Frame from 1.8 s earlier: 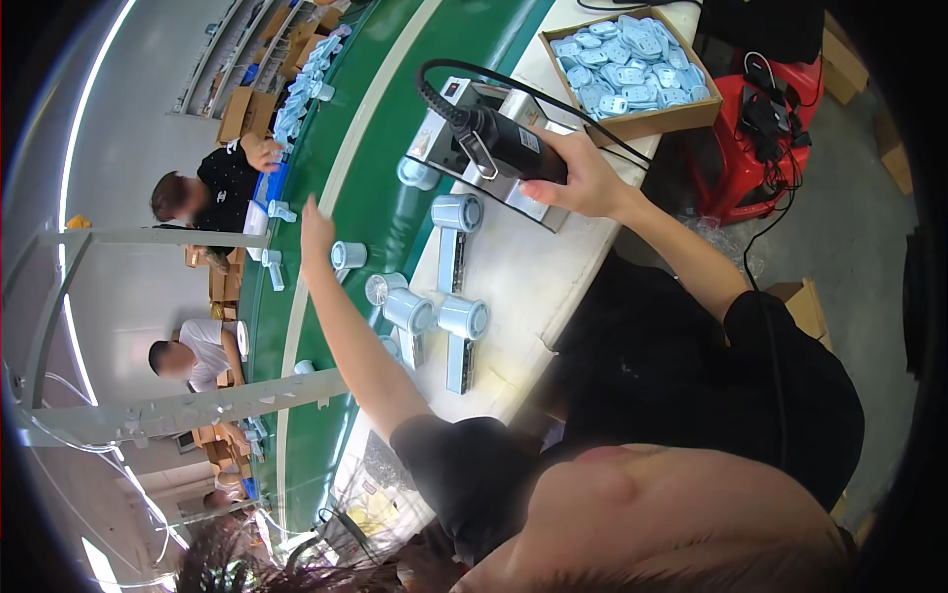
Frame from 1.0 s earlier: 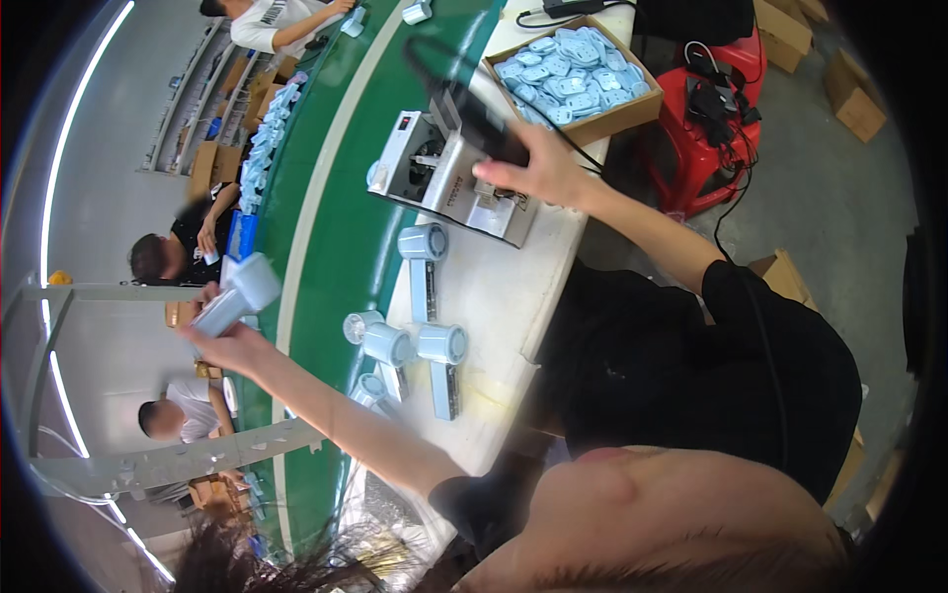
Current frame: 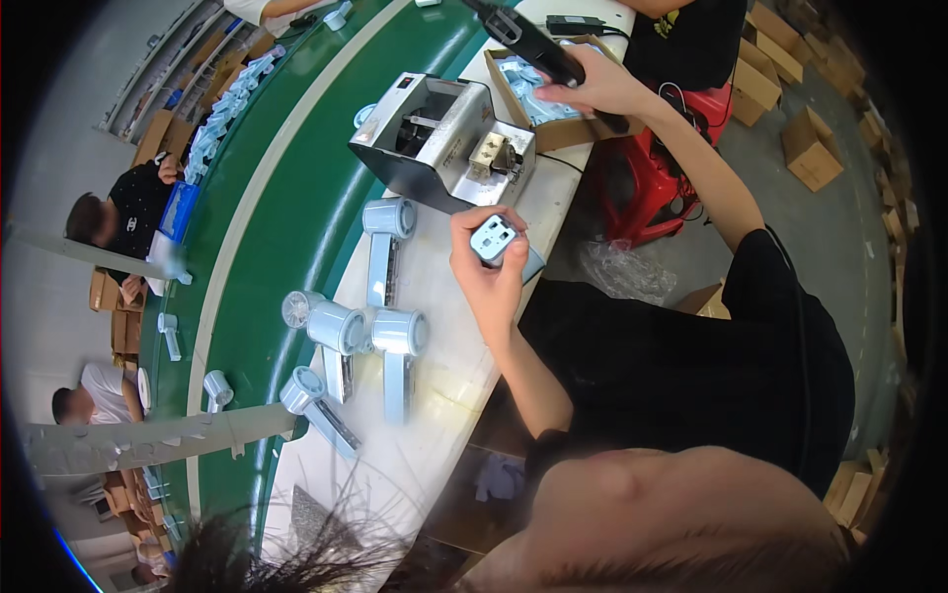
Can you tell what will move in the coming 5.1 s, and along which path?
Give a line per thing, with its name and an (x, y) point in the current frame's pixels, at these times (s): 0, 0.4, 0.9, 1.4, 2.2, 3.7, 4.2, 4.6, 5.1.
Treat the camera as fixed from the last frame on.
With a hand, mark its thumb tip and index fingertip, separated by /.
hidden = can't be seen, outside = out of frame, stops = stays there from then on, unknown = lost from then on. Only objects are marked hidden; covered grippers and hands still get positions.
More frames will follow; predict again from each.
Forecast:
black electric screwdriver: (545, 56) (497, 202) (531, 67) (483, 56) (414, 51) (425, 58) (450, 63) (526, 38) (531, 30)
light blue handheld fan: (505, 249) (533, 257) (508, 248) (506, 242) (510, 242) (509, 244) (511, 246) (499, 251) (469, 254)
small light blue end cap: hidden (533, 248) (487, 235) (487, 227) (492, 228) (490, 229) (496, 233) (476, 230) (435, 233)
left hand: (530, 235)/(504, 215) (558, 284)/(525, 229) (504, 236)/(483, 211) (510, 236)/(484, 206) (513, 230)/(485, 211) (488, 249)/(483, 205) (497, 244)/(493, 207) (451, 224)/(475, 208) (422, 229)/(429, 210)
right hand: (545, 104)/(551, 86) (534, 260)/(524, 217) (497, 72)/(495, 98) (471, 51)/(463, 78) (390, 23)/(412, 121) (384, 24)/(433, 152) outside/(415, 132) outside outside/(479, 5)

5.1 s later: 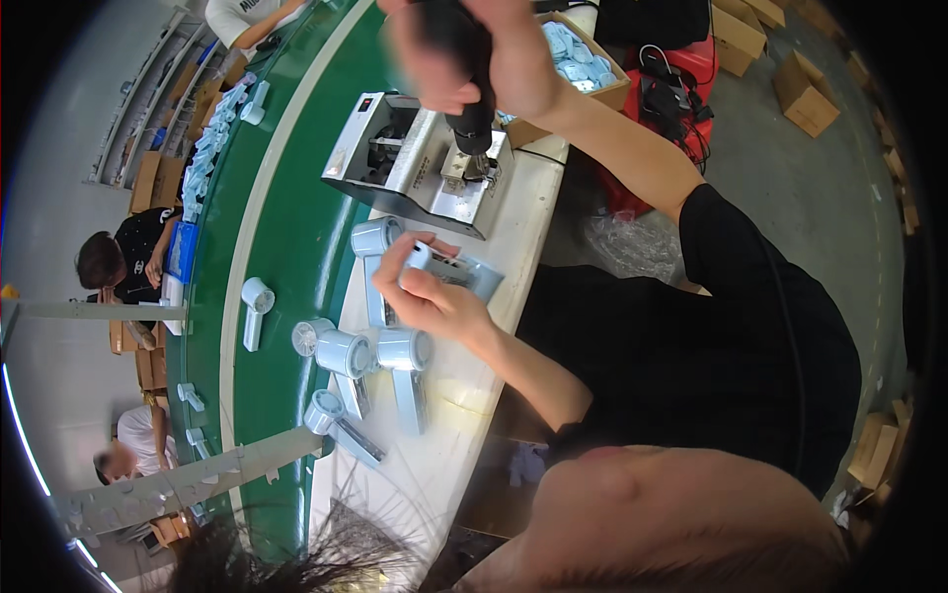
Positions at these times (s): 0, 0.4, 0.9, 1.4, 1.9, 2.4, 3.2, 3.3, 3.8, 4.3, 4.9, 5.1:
black electric screwdriver: (459, 52) (433, 66) (437, 76) (305, 166) (281, 181) (417, 100) (474, 64) (438, 76) (437, 68) (399, 86) (268, 166) (266, 142)
light blue handheld fan: (456, 271) (487, 253) (484, 255) (489, 255) (490, 255) (497, 248) (492, 249) (482, 256) (487, 253) (479, 253) (485, 255) (489, 251)
small light blue end cap: (418, 259) (462, 247) (460, 248) (467, 245) (470, 247) (475, 239) (471, 241) (459, 248) (464, 245) (457, 247) (464, 248) (468, 244)
left hand: (403, 261)/(411, 235) (469, 270)/(455, 225) (479, 267)/(456, 223) (485, 258)/(452, 228) (490, 254)/(458, 224) (472, 254)/(455, 230) (477, 255)/(454, 227) (476, 255)/(454, 227) (482, 252)/(458, 225) (477, 253)/(451, 224) (479, 252)/(448, 233) (485, 248)/(452, 230)
right hand: outside/(403, 34) (419, 74)/(402, 95) outside/(357, 66) (246, 184)/(346, 230) (253, 221)/(323, 244) (355, 62)/(348, 142) (461, 10)/(412, 76) outside/(381, 69) (427, 79)/(411, 98) outside/(345, 104) (258, 222)/(319, 232) (261, 213)/(328, 218)

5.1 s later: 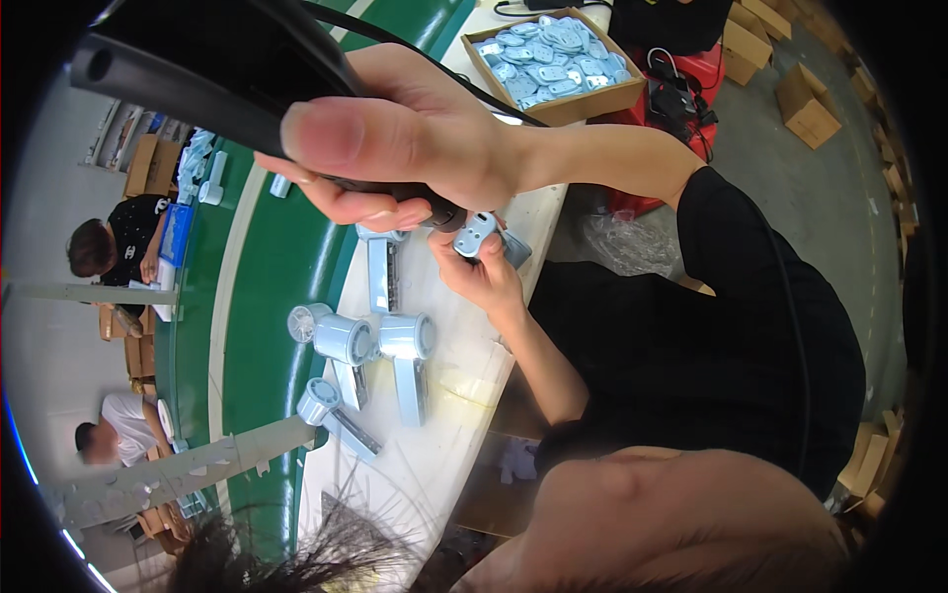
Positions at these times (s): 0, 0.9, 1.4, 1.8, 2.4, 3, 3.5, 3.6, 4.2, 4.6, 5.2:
black electric screwdriver: (281, 96) (514, 68) (504, 120) (494, 116) (462, 98) (514, 67) (565, 117) (534, 155) (473, 216) (531, 70) (484, 57)
light blue handheld fan: (496, 242) (332, 317) (319, 152) stops
light blue handheld fan: (280, 185) (280, 185) (280, 185) (378, 28) (254, 26) (567, 243) (531, 255) (525, 265) (510, 278) (499, 248) (504, 238)
small light blue end cap: (474, 234) (316, 331) hidden hidden hidden hidden hidden hidden hidden hidden hidden
small light blue end cap: hidden hidden hidden hidden hidden hidden (589, 218) (574, 256) (512, 279) (482, 243) (486, 223)
left hand: (494, 238)/(456, 220) (343, 307)/(306, 298) (303, 176)/(281, 175) (319, 154)/(294, 143) (124, 116)/(148, 110) (516, 218)/(475, 203) (573, 276)/(484, 232) (596, 276)/(501, 248) (552, 258)/(489, 247) (519, 243)/(474, 219) (512, 219)/(479, 205)
right hand: (273, 171)/(343, 191) (524, 132)/(501, 132) (512, 168)/(487, 131) (497, 158)/(483, 116) (470, 144)/(460, 101) (552, 75)/(539, 62) (582, 229)/(586, 193) (580, 266)/(583, 230) (525, 285)/(511, 238) (511, 33)/(480, 83) (481, 20)/(449, 68)

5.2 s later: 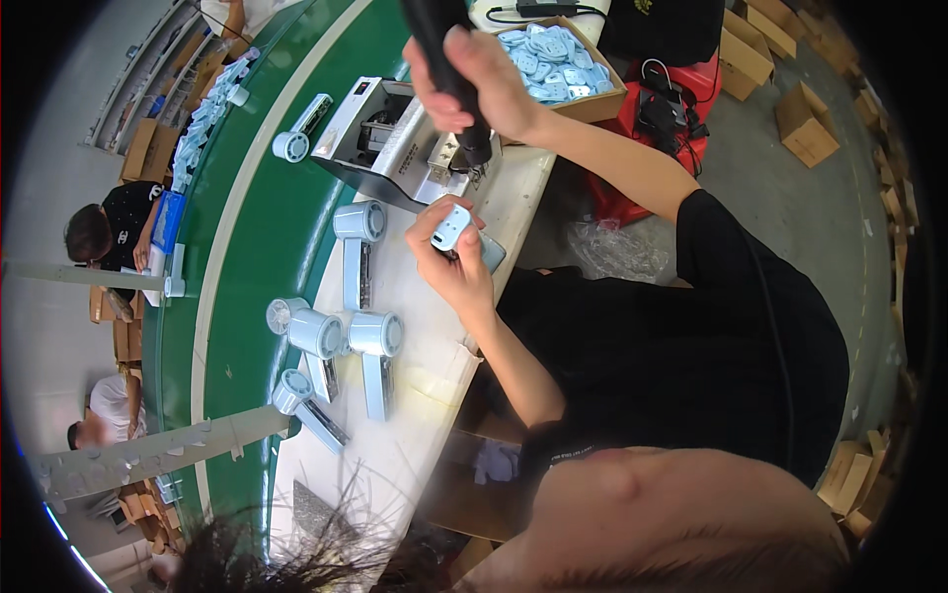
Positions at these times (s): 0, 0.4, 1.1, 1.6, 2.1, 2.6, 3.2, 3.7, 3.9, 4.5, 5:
black electric screwdriver: (449, 67) (385, 82) (324, 121) (438, 73) (432, 66) (427, 72) (340, 128) (341, 118) (358, 111) (417, 175) (410, 188)
light blue handheld fan: (471, 242) (471, 243) (472, 244) (465, 240) (468, 235) (469, 240) (470, 248) (474, 245) (476, 248) (236, 243) (296, 213)
small light blue end cap: (450, 227) (450, 228) (455, 229) (446, 233) (450, 228) (452, 230) (457, 240) (464, 238) (465, 241) (227, 245) hidden
left hand: (475, 224)/(446, 208) (473, 224)/(444, 210) (481, 229)/(439, 213) (478, 228)/(438, 213) (476, 225)/(442, 210) (475, 225)/(442, 213) (476, 230)/(440, 218) (487, 229)/(448, 223) (488, 235)/(447, 225) (246, 241)/(219, 228) (262, 289)/(243, 288)
right hand: (445, 31)/(417, 77) outside/(315, 81) (284, 74)/(330, 166) outside/(377, 62) (414, 61)/(404, 89) outside/(364, 61) (307, 93)/(367, 192) (355, 32)/(345, 164) outside/(338, 153) (451, 224)/(428, 200) (427, 235)/(403, 192)

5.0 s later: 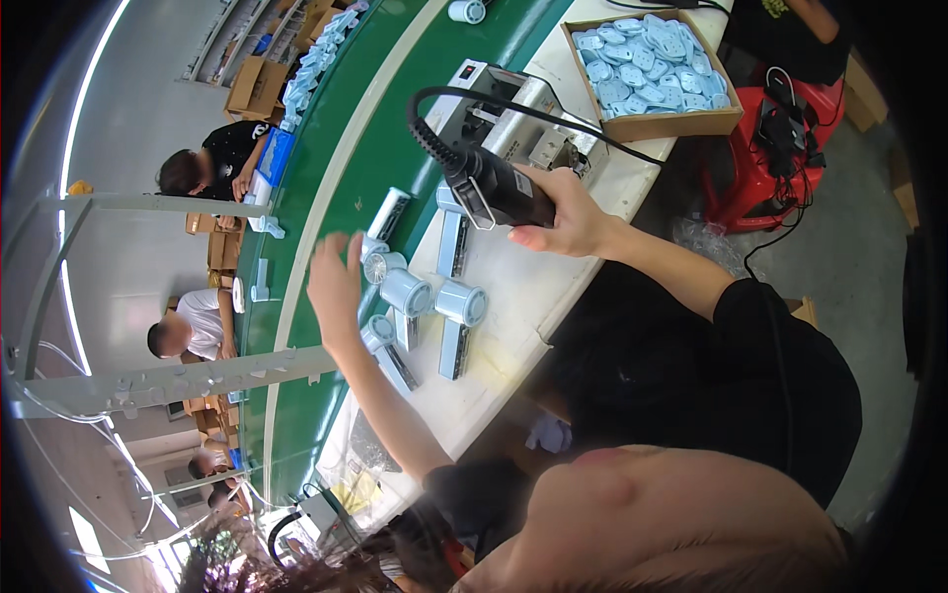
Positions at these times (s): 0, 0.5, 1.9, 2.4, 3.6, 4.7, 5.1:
black electric screwdriver: (501, 190) (523, 163) (604, 39) (530, 208) (546, 102) (315, 229) (314, 240)
light blue handheld fan: (406, 305) (403, 304) (546, 256) (542, 283) (540, 262) (544, 260) (548, 262)
small light blue end cap: hidden hidden (603, 130) (536, 281) (518, 254) stops
left hand: (358, 248)/(341, 244) (389, 354)/(360, 336) (569, 253)/(528, 230) (560, 287)/(512, 249) (540, 268)/(516, 232) (538, 256)/(518, 231) (543, 261)/(521, 234)
right hand: (510, 239)/(494, 191) (515, 227)/(499, 184) (586, 124)/(595, 99) (539, 281)/(542, 242) (529, 74)/(517, 109) (314, 291)/(355, 269) (323, 314)/(363, 279)

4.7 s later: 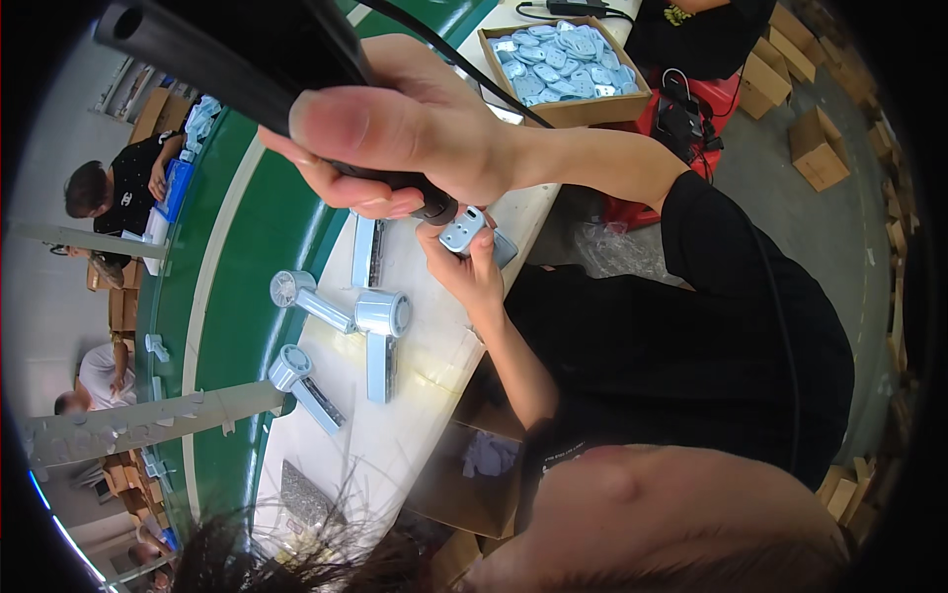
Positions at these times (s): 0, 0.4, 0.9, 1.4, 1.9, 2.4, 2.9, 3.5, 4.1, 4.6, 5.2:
black electric screwdriver: (289, 89) (285, 101) (484, 50) (454, 58) (438, 69) (315, 122) (323, 102) (301, 98) (537, 66) (475, 97) (455, 117)
light blue handheld fan: (484, 240) (489, 244) (483, 228) (478, 230) (482, 234) (476, 240) (489, 238) (479, 244) (487, 253) (298, 168) (339, 114)
small light blue end cap: (462, 230) (467, 233) (459, 222) (452, 226) (457, 226) (455, 229) (467, 224) (460, 233) (456, 254) (279, 167) hidden
left hand: (486, 227)/(455, 211) (492, 230)/(459, 213) (486, 231)/(444, 205) (477, 231)/(446, 209) (482, 230)/(449, 210) (477, 226)/(446, 215) (481, 224)/(451, 211) (487, 230)/(451, 215) (477, 263)/(436, 241) (298, 162)/(275, 151) (340, 315)/(294, 325)
right hand: (278, 148)/(311, 182) (283, 188)/(321, 196) outside/(430, 39) (437, 33)/(421, 60) outside/(362, 68) (265, 118)/(341, 177) (263, 132)/(343, 178) (292, 155)/(333, 188) (580, 15)/(471, 84) (481, 145)/(477, 148) (469, 177)/(451, 132)

